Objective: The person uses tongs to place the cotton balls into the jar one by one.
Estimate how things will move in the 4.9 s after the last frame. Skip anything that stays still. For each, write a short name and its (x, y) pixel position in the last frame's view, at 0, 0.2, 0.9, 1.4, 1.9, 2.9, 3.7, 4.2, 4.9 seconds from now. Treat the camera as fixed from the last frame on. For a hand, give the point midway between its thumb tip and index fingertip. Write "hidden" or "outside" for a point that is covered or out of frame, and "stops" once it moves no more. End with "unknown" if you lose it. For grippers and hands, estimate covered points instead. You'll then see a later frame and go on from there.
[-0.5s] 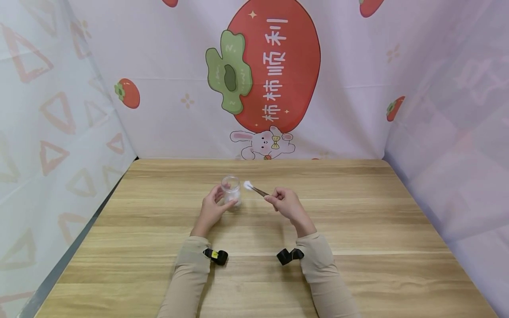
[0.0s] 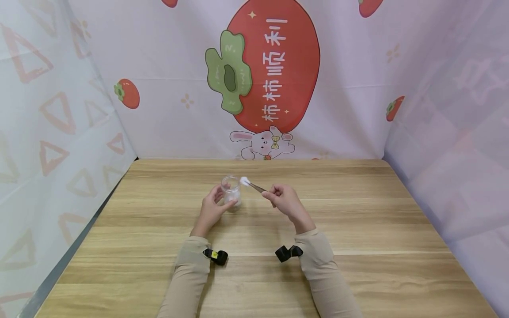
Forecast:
metal tweezers: (260, 189) (258, 187) (252, 186) (249, 187) (246, 188) (246, 187) (275, 190) (283, 190) (285, 198)
white cotton ball: (244, 181) (242, 180) (236, 178) (232, 179) (230, 181) hidden hidden hidden hidden
right hand: (266, 197) (264, 195) (258, 194) (254, 195) (252, 196) (251, 196) (274, 195) (283, 195) (284, 203)

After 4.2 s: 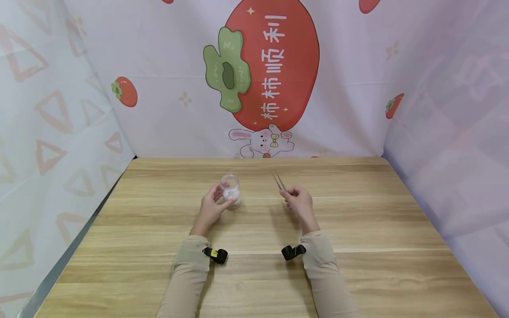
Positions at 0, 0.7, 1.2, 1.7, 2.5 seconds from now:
metal tweezers: (282, 188) (284, 196) (284, 200) (283, 203) (282, 204)
right hand: (282, 194) (283, 201) (282, 204) stops

